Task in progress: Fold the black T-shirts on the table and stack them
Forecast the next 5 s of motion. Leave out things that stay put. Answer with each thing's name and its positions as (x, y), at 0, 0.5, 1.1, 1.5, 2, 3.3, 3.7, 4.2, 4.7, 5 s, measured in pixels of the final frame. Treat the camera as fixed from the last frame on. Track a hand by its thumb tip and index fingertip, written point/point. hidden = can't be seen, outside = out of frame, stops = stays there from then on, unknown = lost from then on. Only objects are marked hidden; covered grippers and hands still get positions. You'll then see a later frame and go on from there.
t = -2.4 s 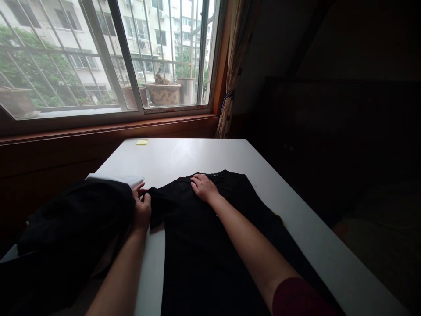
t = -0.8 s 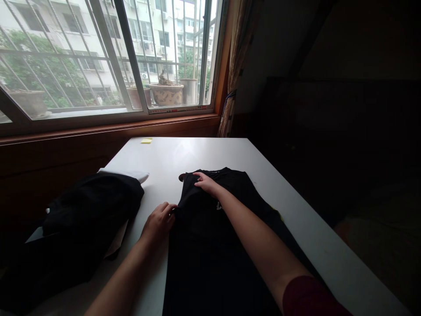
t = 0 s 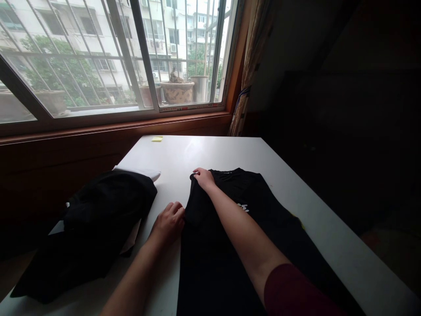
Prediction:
black T-shirt with white and yellow print: (232, 248) (234, 246) (239, 257) (238, 257) (235, 251) (238, 254) (239, 254) (235, 253) stops
left hand: (180, 216)/(184, 219) (186, 221)/(192, 212) (182, 217)/(185, 217) (181, 216)/(187, 214) (186, 223)/(184, 222) (192, 209)/(195, 199) (201, 191)/(196, 181) (195, 190)/(192, 181) (194, 183)/(191, 176) (191, 183)/(189, 175)
right hand: (196, 175)/(193, 173) (195, 180)/(194, 174) (195, 229)/(196, 221) (201, 225)/(199, 225) (191, 190)/(190, 180) (259, 190)/(257, 183) (257, 192)/(257, 183) (250, 191)/(252, 182) stops

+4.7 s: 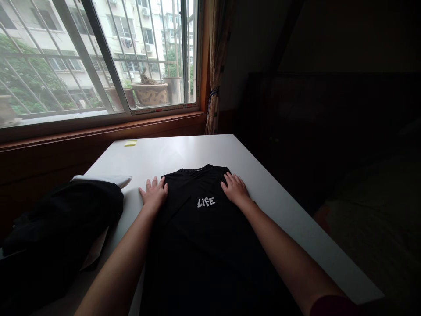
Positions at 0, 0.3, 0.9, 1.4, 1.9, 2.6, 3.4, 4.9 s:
black T-shirt with white and yellow print: (207, 243) (207, 242) (205, 244) (202, 242) (199, 233) (194, 222) (196, 221) (232, 234)
left hand: (166, 184)/(164, 177) (163, 184)/(162, 176) (158, 189)/(158, 182) (157, 186)/(158, 180) (156, 181)/(156, 175) (155, 174)/(155, 169) (154, 173)/(155, 168) (176, 226)/(179, 212)
right hand: (223, 183)/(225, 175) (223, 183)/(225, 175) (218, 184)/(219, 177) (217, 181)/(220, 174) (213, 176)/(216, 169) (208, 169)/(211, 163) (213, 167)/(214, 162) (283, 209)/(288, 212)

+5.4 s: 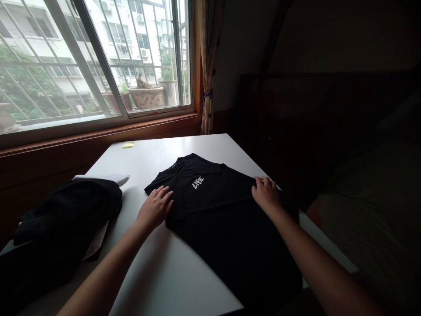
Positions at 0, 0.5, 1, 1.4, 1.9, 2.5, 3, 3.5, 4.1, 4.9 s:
black T-shirt with white and yellow print: (225, 219) (225, 216) (226, 216) (224, 217) (219, 220) (210, 223) stops
left hand: (173, 202)/(175, 194) (157, 198)/(157, 189) (151, 189)/(147, 181) (144, 194)/(139, 185) (128, 235)/(124, 221) (128, 253)/(129, 240) (155, 183)/(151, 179) (148, 181)/(146, 182) (180, 195)/(178, 184) (180, 195)/(179, 183)
right hand: (254, 187)/(254, 179) (268, 215)/(268, 205) (268, 213)/(267, 204) (277, 213)/(275, 205) (259, 193)/(256, 186) (241, 180)/(239, 174) (259, 185)/(264, 185) (262, 186)/(265, 186) (216, 194)/(217, 184) (224, 174)/(225, 166)

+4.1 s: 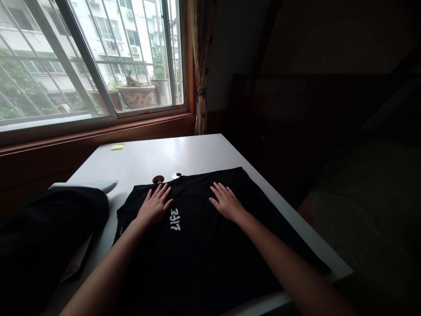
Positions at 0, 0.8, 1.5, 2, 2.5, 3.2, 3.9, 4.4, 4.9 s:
right hand: (210, 198)/(212, 187) (219, 177)/(220, 168) (214, 180)/(216, 171) (239, 174)/(242, 167) (197, 228)/(194, 210) (245, 188)/(246, 180) (266, 204)/(268, 193) (236, 223)/(235, 204) (282, 224)/(283, 208)

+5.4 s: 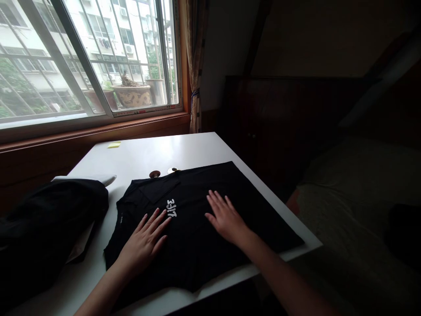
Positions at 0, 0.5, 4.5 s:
black T-shirt with white and yellow print: (199, 216) (199, 216) (192, 196)
left hand: (166, 237)/(173, 218) (166, 236)/(171, 216) (131, 187)/(132, 188)
right hand: (207, 214)/(207, 196) (206, 201)/(207, 187) (245, 157)/(247, 155)

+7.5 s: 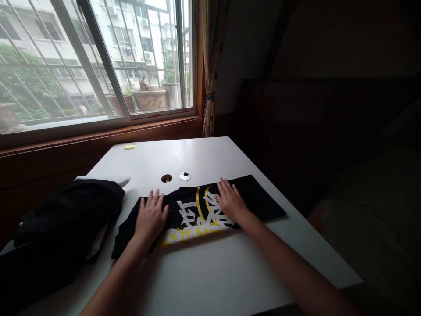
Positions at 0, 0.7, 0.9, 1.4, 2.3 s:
left hand: (168, 207)/(166, 194) (150, 218)/(148, 203) (149, 217)/(146, 203) (146, 218)/(143, 204) (142, 216)/(145, 208)
right hand: (216, 194)/(216, 183) (244, 197)/(244, 186) (253, 196)/(253, 187) (268, 200)/(268, 194) (285, 198)/(290, 202)

